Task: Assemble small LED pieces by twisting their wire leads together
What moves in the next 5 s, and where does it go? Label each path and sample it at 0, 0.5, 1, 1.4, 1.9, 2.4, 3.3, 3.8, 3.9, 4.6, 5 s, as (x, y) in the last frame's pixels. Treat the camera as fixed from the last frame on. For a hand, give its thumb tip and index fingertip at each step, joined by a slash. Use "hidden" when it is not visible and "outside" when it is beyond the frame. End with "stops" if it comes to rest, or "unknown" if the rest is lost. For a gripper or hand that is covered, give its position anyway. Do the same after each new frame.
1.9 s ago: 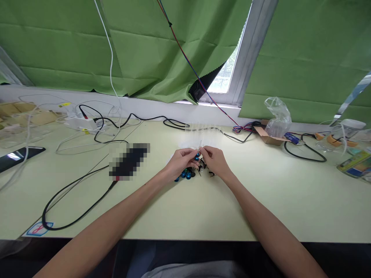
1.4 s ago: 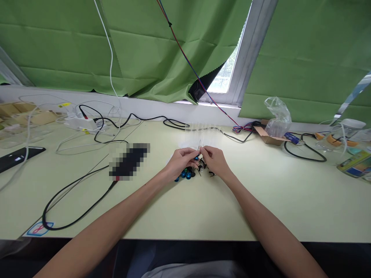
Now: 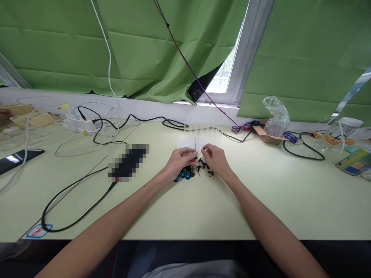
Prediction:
blue LED piece with wire leads: (195, 152) (193, 149) (192, 148) stops
right hand: (203, 150)/(201, 153) (197, 161)/(195, 161) (198, 162)/(195, 162) (197, 163)/(193, 162) (196, 161)/(193, 161) (196, 161)/(195, 162) (196, 160)/(195, 163) (198, 158)/(197, 161) (199, 157)/(197, 159) (201, 154)/(198, 155) (202, 152)/(197, 153)

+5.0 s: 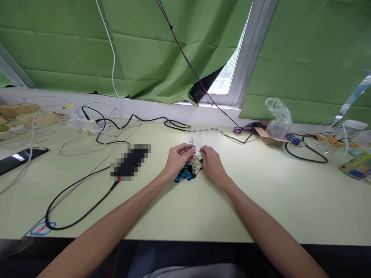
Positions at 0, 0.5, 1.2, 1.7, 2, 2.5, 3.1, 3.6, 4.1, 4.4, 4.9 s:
right hand: (204, 153)/(199, 153) (204, 153)/(197, 152) (200, 158)/(197, 160) (202, 157)/(200, 160) (203, 155)/(202, 160) (206, 154)/(203, 157) (203, 160)/(201, 160) (204, 158)/(198, 158) (203, 159)/(198, 162) (199, 163)/(198, 164) (200, 160)/(200, 163)

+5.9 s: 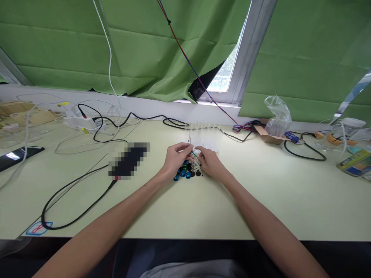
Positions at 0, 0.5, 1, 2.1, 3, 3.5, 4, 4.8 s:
right hand: (200, 157)/(194, 149) (201, 157)/(194, 151) (201, 156)/(191, 148) (199, 155)/(195, 158) (199, 156)/(197, 160) (197, 155)/(196, 160) (202, 148)/(200, 152) (203, 146)/(201, 148)

